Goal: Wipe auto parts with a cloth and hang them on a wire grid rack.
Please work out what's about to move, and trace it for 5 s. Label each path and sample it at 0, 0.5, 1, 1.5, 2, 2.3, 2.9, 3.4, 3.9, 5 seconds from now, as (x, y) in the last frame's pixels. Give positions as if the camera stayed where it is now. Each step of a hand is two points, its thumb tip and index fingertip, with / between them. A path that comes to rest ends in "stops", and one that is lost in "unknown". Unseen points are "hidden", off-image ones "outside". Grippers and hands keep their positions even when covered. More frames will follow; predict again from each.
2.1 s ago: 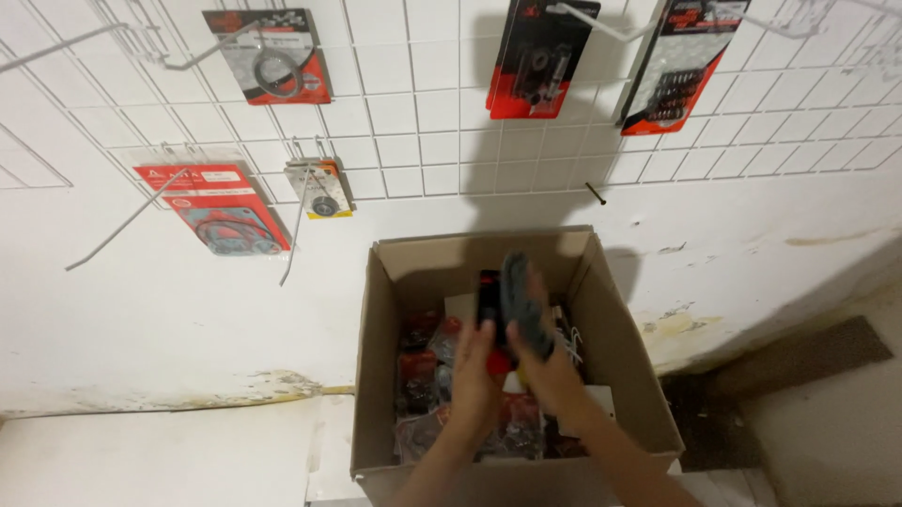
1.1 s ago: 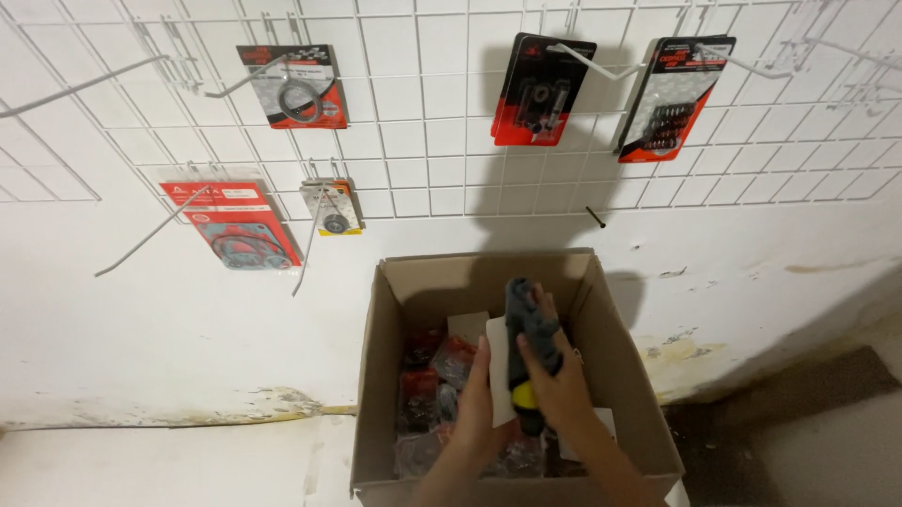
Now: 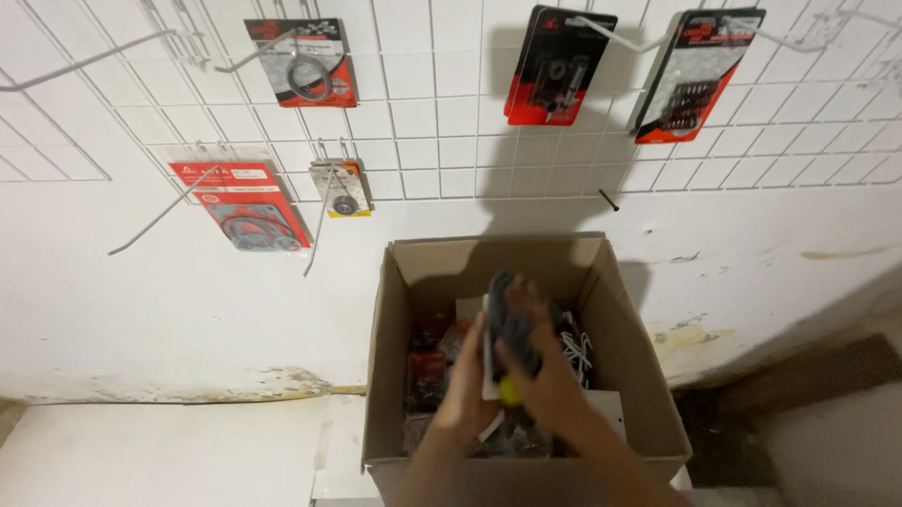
black and red auto part blister pack: (493, 346) (495, 348) (502, 327) (484, 344) (505, 289) (510, 304) (517, 288) (502, 301) (520, 312) (515, 305)
gray and yellow cloth: (513, 330) (517, 333) (490, 374) (510, 364) (534, 283) (539, 289) (516, 322) (523, 295) (516, 317) (544, 295)
left hand: (480, 319)/(516, 311) (482, 314)/(523, 309) (466, 323)/(490, 307) (456, 322)/(494, 315) (487, 248)/(518, 258) (501, 252)/(526, 271) (484, 275)/(511, 273) (493, 261)/(525, 273) (509, 268)/(532, 277) (505, 279)/(541, 284)
right hand: (498, 344)/(510, 290) (517, 363)/(510, 290) (481, 422)/(470, 346) (502, 392)/(499, 318) (514, 293)/(525, 276) (522, 289)/(532, 262) (502, 345)/(495, 318) (510, 298)/(512, 277) (503, 325)/(506, 281) (529, 292)/(542, 248)

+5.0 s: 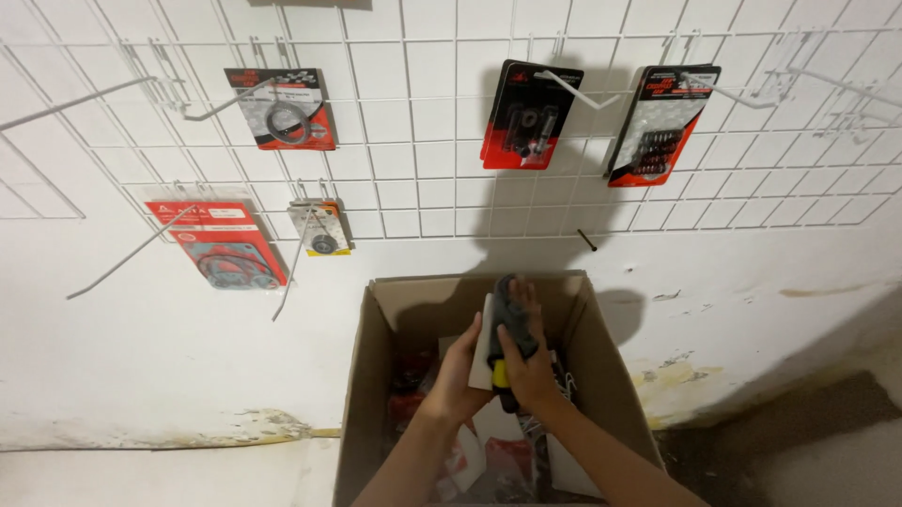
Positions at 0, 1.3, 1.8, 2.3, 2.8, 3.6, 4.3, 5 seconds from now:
black and red auto part blister pack: (486, 342) (485, 334) (477, 342) (475, 340) (486, 328) (466, 324) (472, 343) (472, 336)
gray and yellow cloth: (513, 332) (494, 337) (497, 327) (493, 334) (534, 330) (465, 356) (497, 337) (497, 325)
left hand: (476, 317)/(511, 321) (469, 313)/(496, 316) (469, 311)/(504, 310) (462, 312)/(498, 313) (462, 304)/(489, 307) (431, 299)/(475, 297) (458, 310)/(497, 302) (452, 304)/(489, 301)
right hand: (499, 329)/(511, 286) (485, 358)/(489, 315) (482, 344)/(484, 287) (475, 348)/(484, 296) (534, 309)/(519, 314) (464, 393)/(440, 337) (488, 370)/(475, 312) (494, 353)/(484, 300)

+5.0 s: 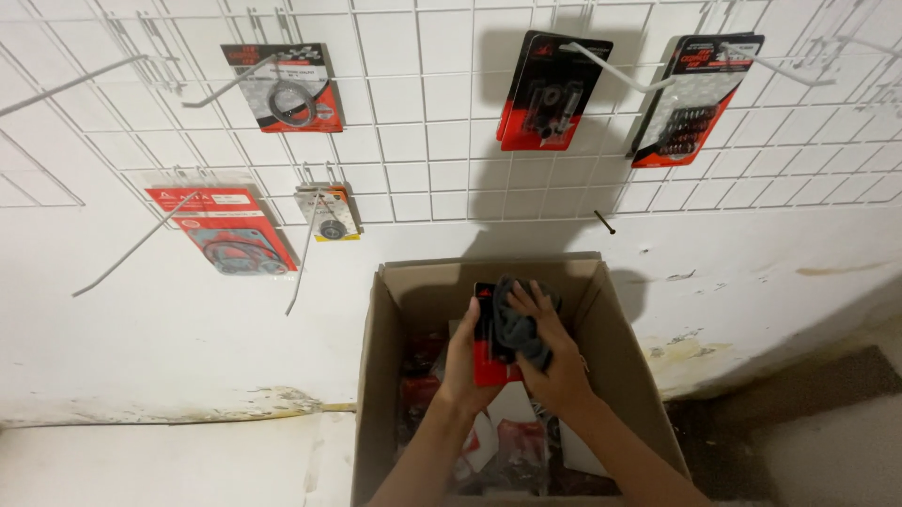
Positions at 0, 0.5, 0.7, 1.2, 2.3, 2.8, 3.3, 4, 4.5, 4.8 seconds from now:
black and red auto part blister pack: (493, 335) (501, 349) (498, 334) (456, 319) (480, 335) (492, 338) (464, 324) (503, 338) (500, 347) (490, 325)
gray and yellow cloth: (520, 324) (525, 329) (528, 322) (508, 353) (505, 339) (545, 334) (500, 371) (533, 318) (522, 324) (531, 321)
left hand: (472, 302)/(511, 297) (492, 309)/(529, 301) (470, 293)/(510, 295) (414, 299)/(448, 273) (449, 292)/(488, 289) (466, 294)/(500, 285) (419, 299)/(454, 273) (476, 295)/(516, 301) (481, 304)/(524, 298) (439, 280)/(486, 276)
right hand: (517, 353)/(507, 299) (502, 356)/(497, 304) (520, 335)/(508, 295) (515, 385)/(496, 331) (498, 359)/(482, 323) (555, 310)/(566, 311) (496, 426)/(482, 384) (519, 318)/(514, 291) (500, 354)/(492, 305) (518, 348)/(517, 324)

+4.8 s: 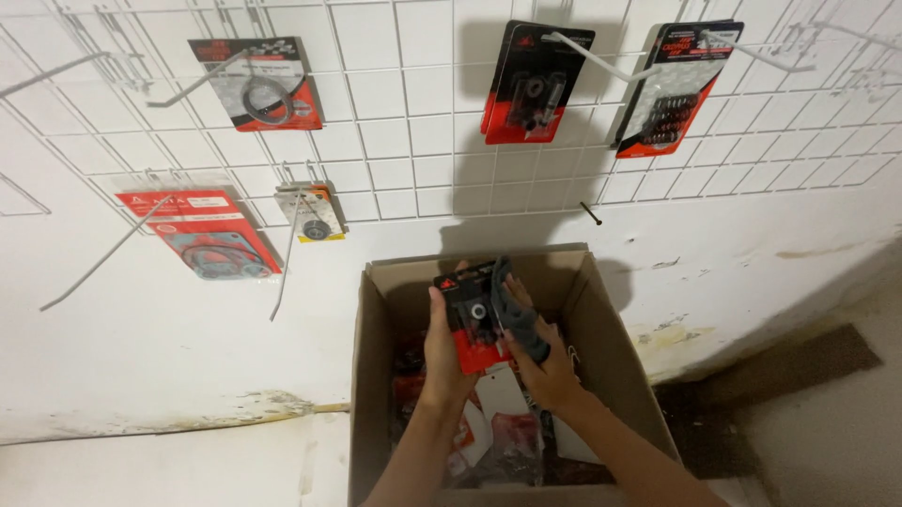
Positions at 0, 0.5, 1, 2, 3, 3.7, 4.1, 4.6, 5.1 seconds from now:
black and red auto part blister pack: (476, 318) (485, 309) (489, 333) (487, 326) (486, 340) (490, 331) (490, 329) (480, 322) (488, 322)
gray and yellow cloth: (519, 313) (527, 316) (510, 326) (473, 355) (501, 318) (485, 343) (492, 339) (483, 346) (480, 349)
left hand: (424, 275)/(471, 269) (469, 293)/(444, 278) (480, 318)/(507, 317) (466, 328)/(493, 329) (486, 316)/(495, 322) (485, 322)/(508, 320) (463, 324)/(487, 319) (461, 295)/(476, 311) (465, 308)/(479, 313)
right hand: (506, 340)/(504, 316) (510, 316)/(518, 306) (497, 362)/(495, 332) (473, 410)/(445, 360) (488, 365)/(477, 324) (475, 397)/(463, 337) (485, 389)/(473, 350) (463, 400)/(464, 336) (459, 402)/(449, 342)

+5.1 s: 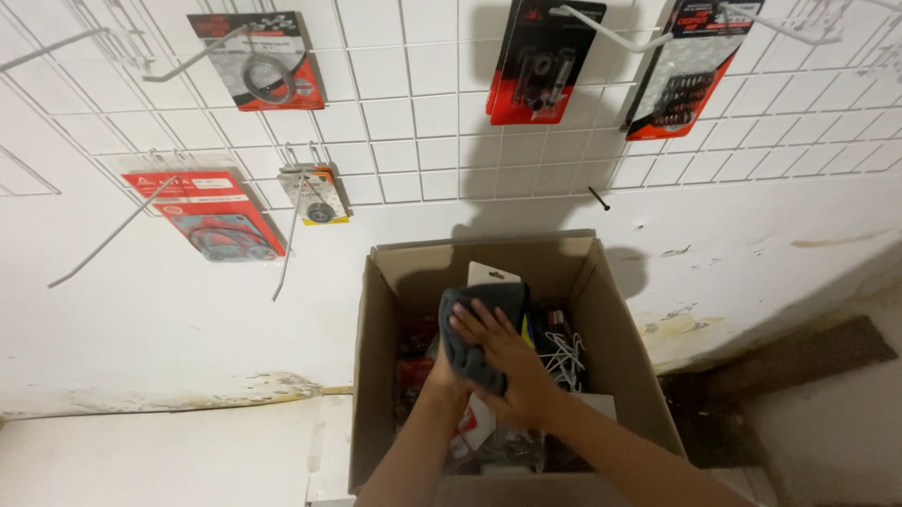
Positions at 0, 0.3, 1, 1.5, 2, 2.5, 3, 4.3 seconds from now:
black and red auto part blister pack: (492, 307) (485, 310) (484, 296) (498, 285) (487, 276) (495, 299) (502, 302) (465, 276)
gray and yellow cloth: (482, 332) (509, 308) (510, 327) (558, 308) (505, 312) (521, 290) (534, 288) (499, 321)
left hand: (469, 292)/(483, 298) (469, 290)/(492, 294) (479, 278)/(444, 260) (501, 286)/(467, 271) (458, 281)/(467, 252) (487, 280)/(490, 257) (481, 283)/(499, 262) (429, 274)/(453, 263)
right hand: (460, 384)/(451, 325) (496, 333)/(504, 283) (481, 345)/(483, 324) (537, 287)/(547, 287) (496, 340)/(491, 313) (509, 314)/(502, 280) (512, 310)/(515, 267) (490, 364)/(485, 345)

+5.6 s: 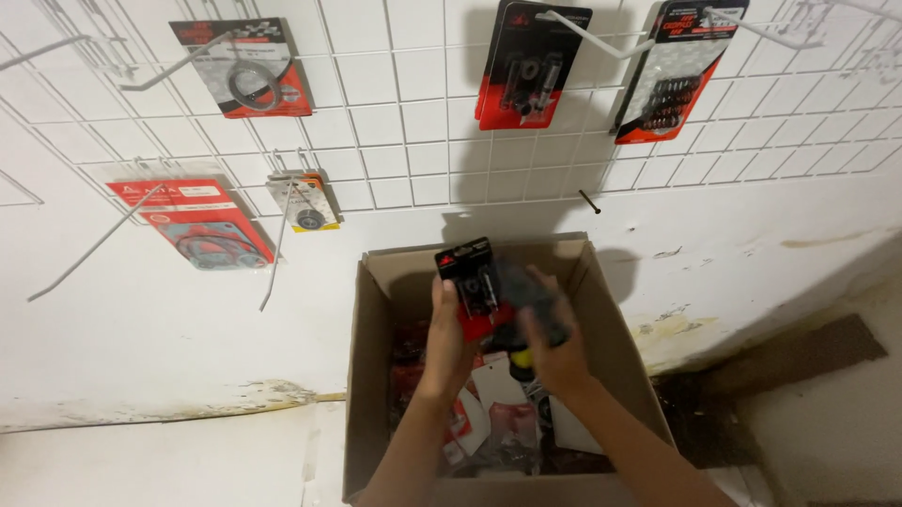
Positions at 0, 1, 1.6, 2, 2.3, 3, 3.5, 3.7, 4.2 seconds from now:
black and red auto part blister pack: (475, 289) (496, 311) (467, 282) (464, 282) (480, 287) (485, 291) (471, 282) (488, 309) (481, 302)
gray and yellow cloth: (530, 306) (523, 293) (485, 323) (538, 312) (500, 298) (501, 309) (488, 308) (508, 288) (501, 305)
left hand: (446, 270)/(443, 262) (487, 280)/(493, 267) (411, 262)/(439, 261) (435, 270)/(428, 264) (466, 278)/(462, 261) (472, 271)/(467, 262) (448, 286)/(456, 261) (482, 284)/(476, 267) (466, 287)/(459, 275)
right hand: (524, 309)/(530, 280) (511, 310)/(508, 269) (467, 365)/(480, 355) (529, 296)/(539, 324) (490, 326)/(503, 275) (485, 341)/(510, 281) (482, 346)/(478, 302) (499, 315)/(494, 278) (489, 331)/(488, 306)

